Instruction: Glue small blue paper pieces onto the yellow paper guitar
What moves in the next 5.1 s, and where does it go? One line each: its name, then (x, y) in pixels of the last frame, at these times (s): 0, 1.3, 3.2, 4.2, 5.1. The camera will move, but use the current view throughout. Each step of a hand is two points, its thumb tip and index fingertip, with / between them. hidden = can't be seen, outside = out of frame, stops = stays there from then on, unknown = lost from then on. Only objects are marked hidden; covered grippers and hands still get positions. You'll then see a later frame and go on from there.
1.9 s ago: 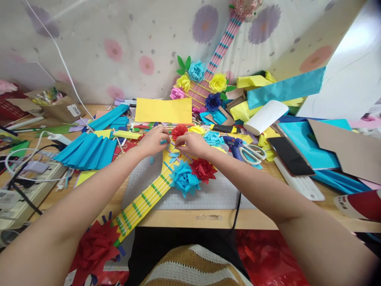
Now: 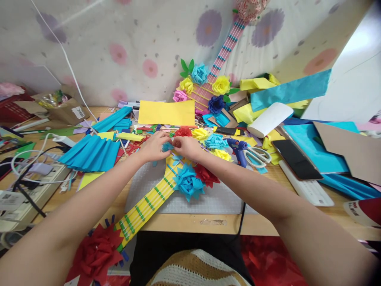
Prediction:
dark blue hot glue gun: (238, 148) (238, 148) (250, 134) (216, 145) (216, 142)
left hand: (169, 151)/(172, 145) (168, 152)/(172, 139) (184, 152)/(181, 157) stops
right hand: (175, 149)/(173, 146) (181, 149)/(174, 145) (239, 137)/(238, 141) (208, 154)/(209, 151) (207, 150)/(207, 146)

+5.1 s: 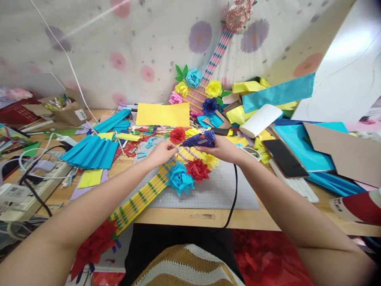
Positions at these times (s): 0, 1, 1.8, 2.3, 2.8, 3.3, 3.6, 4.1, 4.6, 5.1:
dark blue hot glue gun: (203, 141) (224, 132) (231, 145) stops
small blue paper piece: (179, 147) (175, 145) (154, 140) (166, 139) (168, 145) (172, 144) (171, 145) (168, 142) stops
left hand: (178, 149)/(175, 154) (178, 145)/(172, 150) (160, 139)/(153, 140) (167, 151)/(171, 131) (168, 153)/(175, 133) (173, 147)/(169, 135) (171, 149)/(173, 137) (169, 145)/(171, 143) (165, 145)/(166, 146) (163, 145)/(164, 147)
right hand: (196, 148)/(197, 145) (213, 139)/(217, 140) (222, 150)/(229, 150) (179, 144)/(182, 137) (172, 151)/(171, 144) (173, 146)/(178, 140) (174, 147)/(174, 147) (183, 140)/(183, 141) (177, 140)/(176, 140) (171, 140)/(171, 140)

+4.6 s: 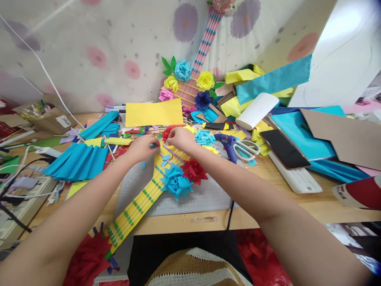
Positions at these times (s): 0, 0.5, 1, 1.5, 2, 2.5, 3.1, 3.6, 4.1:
left hand: (158, 147)/(159, 148) (156, 148)/(158, 149) (156, 148)/(157, 148) (156, 148)/(158, 149) (156, 148)/(158, 149) (152, 144)/(154, 145) (145, 131)/(146, 131) (138, 134)/(138, 127) (157, 152)/(161, 144)
right hand: (170, 141)/(169, 141) (164, 142)/(164, 141) (161, 144)/(162, 144) (159, 141)/(162, 143) (160, 146)/(158, 142) (159, 148)/(158, 141) (176, 143)/(175, 143) (168, 158)/(170, 156) (169, 154)/(172, 155)

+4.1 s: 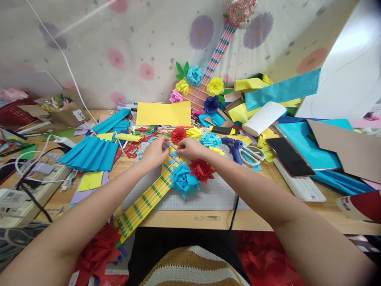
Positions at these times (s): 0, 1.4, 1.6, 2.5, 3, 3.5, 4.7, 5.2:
dark blue hot glue gun: (233, 146) (233, 146) (233, 146) (233, 146) (233, 146) (239, 135) (204, 139) (203, 138)
small blue paper piece: (175, 153) (179, 147) (178, 147) (167, 144) (174, 146) (178, 146) stops
left hand: (166, 150)/(170, 142) (182, 146)/(178, 146) (179, 148)/(174, 144) (166, 147)/(165, 141) (173, 143)/(172, 143) (181, 147)/(178, 146) stops
right hand: (177, 152)/(179, 153) (182, 147)/(182, 148) (185, 146)/(180, 143) (180, 147)/(177, 144) (242, 129)/(243, 127) (231, 139)/(235, 145) (197, 146)/(199, 144) (196, 145)/(197, 143)

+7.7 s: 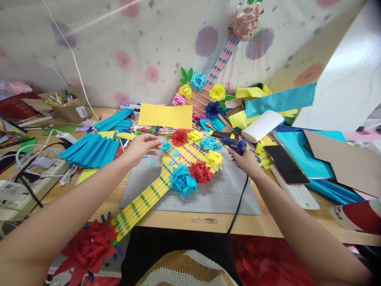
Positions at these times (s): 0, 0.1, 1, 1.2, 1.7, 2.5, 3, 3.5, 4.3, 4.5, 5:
small blue paper piece: (161, 144) (158, 146) (162, 160) (162, 159) (161, 156) hidden hidden hidden hidden hidden hidden
left hand: (166, 141)/(159, 141) (162, 143)/(154, 143) (165, 159)/(159, 158) (163, 162)/(160, 157) (161, 156)/(161, 158) (165, 155)/(161, 158) (165, 153)/(161, 156) (167, 150)/(164, 146) (167, 150)/(163, 142) (168, 151)/(165, 142) (165, 152)/(162, 143)
right hand: (228, 149)/(232, 155) (225, 152)/(229, 159) (194, 139)/(199, 137) (195, 140)/(199, 136) (203, 141)/(205, 138) (203, 142)/(205, 141) (204, 142)/(205, 141) (204, 143)/(206, 141) (199, 144)/(202, 143) stops

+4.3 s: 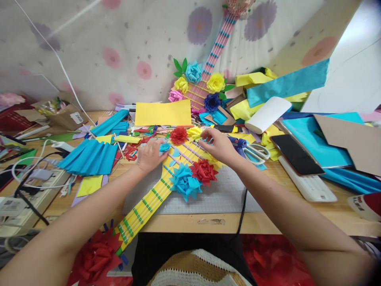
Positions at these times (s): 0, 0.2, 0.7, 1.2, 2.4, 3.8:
dark blue hot glue gun: (238, 144) (238, 144) (238, 144) (238, 144) (237, 145) (210, 144)
left hand: (167, 151)/(162, 142) (168, 151)/(163, 142) (164, 152)/(161, 144) (170, 144)/(169, 146) (175, 148)/(175, 148) (182, 152)/(182, 143)
right hand: (199, 142)/(202, 139) (199, 142)/(202, 140) (199, 143)/(201, 142) (202, 144)/(204, 145) (229, 152)/(237, 152) (205, 152)/(207, 150)

